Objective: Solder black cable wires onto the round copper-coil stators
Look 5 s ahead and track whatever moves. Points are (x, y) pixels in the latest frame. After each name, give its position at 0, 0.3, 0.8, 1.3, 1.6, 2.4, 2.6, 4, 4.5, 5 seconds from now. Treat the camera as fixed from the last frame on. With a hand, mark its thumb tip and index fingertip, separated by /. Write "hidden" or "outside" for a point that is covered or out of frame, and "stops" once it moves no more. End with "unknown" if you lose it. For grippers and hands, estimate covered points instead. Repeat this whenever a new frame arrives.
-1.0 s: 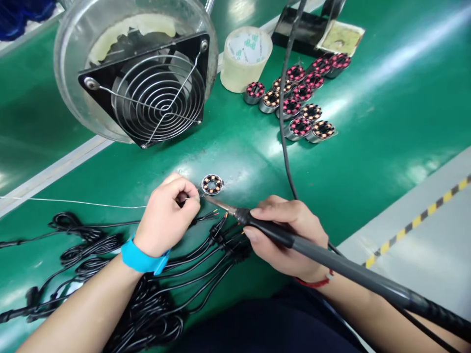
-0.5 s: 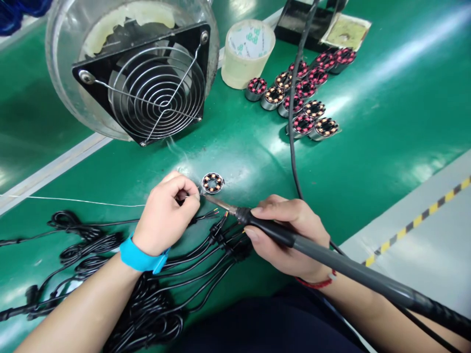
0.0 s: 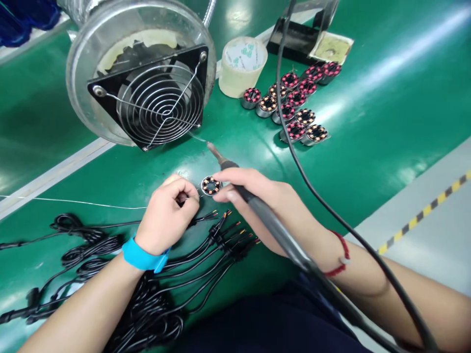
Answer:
soldering iron: (261, 211) (220, 201) (226, 199) (222, 200) (221, 202) (219, 200) (227, 198) (227, 205) (223, 201) (220, 206)
copper-coil stator: (210, 186) (206, 189) (207, 186) (208, 190) (208, 193) (207, 192) (195, 189) (155, 162) stops
red-coil stator: (294, 131) (294, 131) (294, 131) (294, 131) (294, 131) (294, 131) (294, 131) (202, 194) (206, 193) (204, 199)
bundled black cable: (77, 229) (75, 229) (74, 229) (74, 231) (78, 227) (77, 228) (70, 231) (56, 235) stops
thin solder wire: (96, 204) (92, 204) (93, 195) (68, 217) (65, 225) (67, 216) (50, 213) (52, 218) (54, 215) (61, 206)
left hand: (191, 198)/(196, 205) (190, 198)/(196, 204) (198, 195)/(202, 198) (194, 197)/(189, 206) (195, 194)/(189, 203) (201, 200)/(196, 212) (172, 180)/(175, 189) (183, 195)/(196, 184) (182, 191)/(188, 198) (194, 192)/(191, 202)
right hand: (228, 198)/(212, 179) (211, 194)/(190, 180) (213, 191)/(197, 177) (213, 198)/(193, 177) (214, 200)/(194, 177) (206, 193)/(190, 180) (212, 190)/(197, 172) (217, 201)/(196, 182) (211, 201)/(197, 182) (214, 207)/(192, 189)

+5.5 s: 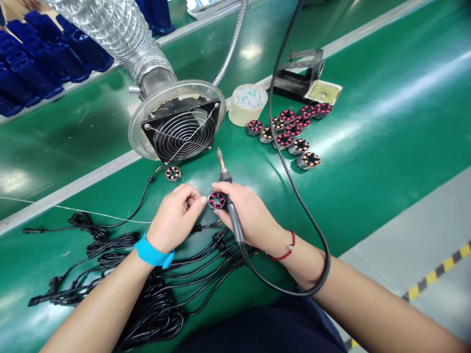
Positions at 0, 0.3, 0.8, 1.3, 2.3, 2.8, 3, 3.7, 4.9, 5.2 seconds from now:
soldering iron: (232, 208) (229, 209) (230, 209) (233, 208) (247, 207) (246, 208) (245, 207) (267, 201) (268, 200) (239, 205)
bundled black cable: (113, 244) (113, 244) (113, 244) (113, 244) (115, 241) (116, 242) (116, 242) (119, 239) (124, 236) (122, 236)
thin solder wire: (103, 216) (113, 195) (106, 202) (110, 201) (101, 214) (106, 213) (110, 202) (104, 216) (123, 210) (120, 211)
left hand: (203, 198)/(199, 205) (208, 208)/(207, 213) (198, 197)/(200, 203) (201, 197)/(203, 204) (206, 212)/(204, 214) (209, 210)/(205, 222) (209, 211)/(205, 224) (206, 200)/(203, 205) (205, 197)/(205, 201) (204, 197)/(205, 201)
right hand: (219, 208)/(210, 190) (219, 209)/(209, 190) (221, 209)/(209, 190) (223, 204)/(210, 187) (220, 210)/(220, 184) (217, 213)/(219, 184) (217, 212)/(219, 184) (236, 194)/(230, 179) (238, 196)/(235, 180) (221, 200)/(212, 182)

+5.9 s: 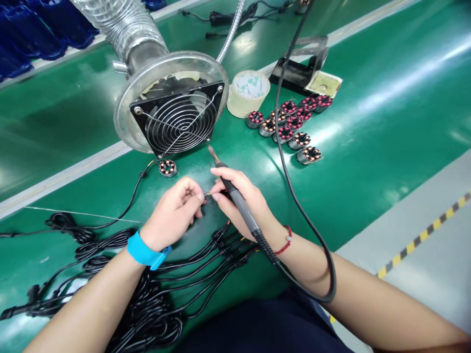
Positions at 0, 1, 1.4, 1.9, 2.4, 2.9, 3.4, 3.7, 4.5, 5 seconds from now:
soldering iron: (239, 201) (235, 199) (281, 207) (293, 213) (290, 207) (239, 211) (234, 210) (239, 207) (228, 214) (256, 203)
red-coil stator: (220, 186) (223, 190) (224, 192) (224, 192) (224, 192) (219, 194) (217, 192) (216, 191) (213, 196) (220, 194)
bundled black cable: (103, 244) (109, 244) (112, 241) (115, 241) (114, 240) (113, 241) (110, 243) stops
thin solder wire: (96, 216) (104, 216) (109, 211) (113, 211) (112, 211) (111, 212) (106, 215) (109, 204) (110, 208) (114, 210)
left hand: (202, 196)/(201, 200) (202, 197)/(203, 202) (202, 199)/(204, 204) (203, 199)/(203, 203) (202, 198)/(203, 203) (202, 198)/(204, 203) (203, 198)/(205, 203) (205, 197)/(207, 203) (203, 198)/(206, 205) (208, 201)/(208, 207)
right hand: (218, 194)/(209, 173) (218, 191)/(206, 174) (244, 194)/(239, 182) (252, 202)/(247, 201) (249, 199)/(246, 184) (222, 202)/(211, 191) (218, 200)/(208, 185) (217, 197)/(209, 181) (219, 204)/(201, 193) (230, 196)/(225, 172)

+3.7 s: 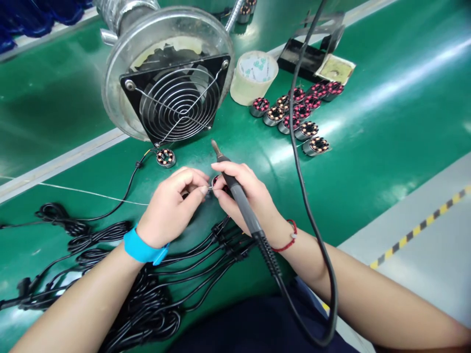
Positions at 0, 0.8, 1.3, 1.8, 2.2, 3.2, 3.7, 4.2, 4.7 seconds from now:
soldering iron: (241, 199) (229, 206) (261, 194) (320, 228) (313, 228) (240, 199) (237, 195) (231, 201) (237, 194)
bundled black cable: (97, 237) (97, 238) (100, 238) (111, 231) (115, 230) (104, 235) (99, 237) (104, 237) (99, 240)
thin solder wire: (99, 194) (100, 198) (105, 201) (114, 197) (120, 197) (109, 198) (63, 230) (91, 208) (83, 194)
left hand: (205, 188)/(207, 194) (203, 190)/(205, 197) (208, 193)/(207, 199) (209, 193)/(210, 200) (208, 193)/(210, 199) (208, 192)/(211, 193) (204, 188)/(200, 196) (212, 187)/(206, 199) (192, 188)/(190, 199)
right hand: (218, 189)/(209, 171) (220, 196)/(201, 184) (232, 187)/(227, 161) (264, 215)/(278, 206) (259, 219)/(271, 209) (223, 186)/(209, 180) (222, 193)/(210, 170) (218, 193)/(205, 176) (221, 186)/(211, 166)

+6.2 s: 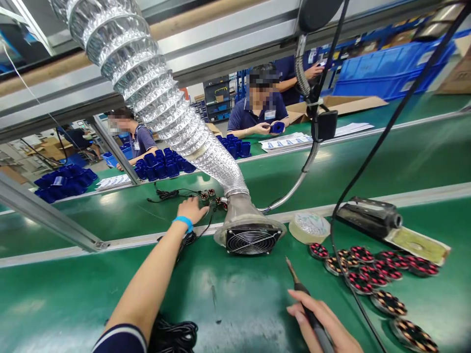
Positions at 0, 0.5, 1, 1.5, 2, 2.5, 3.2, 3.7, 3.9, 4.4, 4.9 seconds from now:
soldering iron: hidden hidden (317, 320) (318, 351) outside outside outside outside outside (352, 304) (306, 349)
copper-coil stator: (336, 266) (336, 266) (336, 266) (336, 266) (336, 266) (336, 266) (336, 266) (336, 266) (336, 266) (335, 285) (276, 324)
bundled black cable: (184, 240) (162, 239) (150, 222) stops
bundled black cable: hidden hidden hidden hidden hidden (165, 329) (168, 290) (173, 287) stops
bundled black cable: hidden hidden hidden hidden hidden (156, 346) (167, 306) (169, 309) (172, 310) stops
thin solder wire: hidden (130, 220) (148, 235) (172, 256) (173, 263) (111, 281) (127, 267) (191, 266) (190, 268) (190, 270) (185, 267)
left hand: (206, 209)/(199, 204) (175, 228)/(171, 225) (167, 253)/(168, 261) (273, 345)/outside outside (148, 349)/(159, 338) (158, 305)/(168, 286) (244, 338)/(244, 334) (247, 331)/(247, 326) (250, 350)/(252, 340) (276, 326)/(259, 325)

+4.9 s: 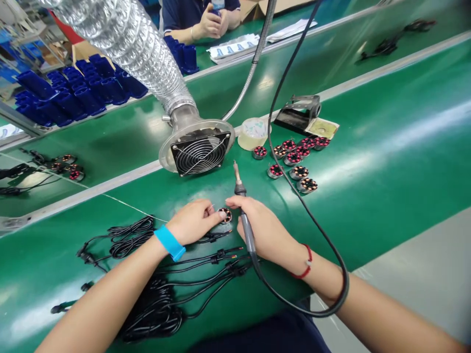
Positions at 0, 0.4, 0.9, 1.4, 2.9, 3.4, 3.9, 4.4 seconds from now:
soldering iron: (245, 220) (239, 220) (238, 222) (236, 223) (247, 216) (258, 216) (254, 217) (253, 215)
copper-coil stator: (224, 215) (225, 214) (226, 217) (224, 220) (233, 209) stops
thin solder wire: (129, 205) (125, 205) (142, 200) (140, 202) stops
left hand: (225, 215)/(213, 221) (220, 212)/(213, 223) (222, 217)/(215, 216) (217, 213)/(213, 218) (215, 213)/(212, 219) (214, 221)/(210, 223) stops
right hand: (242, 221)/(224, 207) (228, 219)/(223, 204) (227, 224)/(217, 211) (230, 225)/(216, 212) (239, 215)/(228, 199) (240, 216)/(234, 195) (232, 217)/(235, 193) (230, 218)/(235, 195)

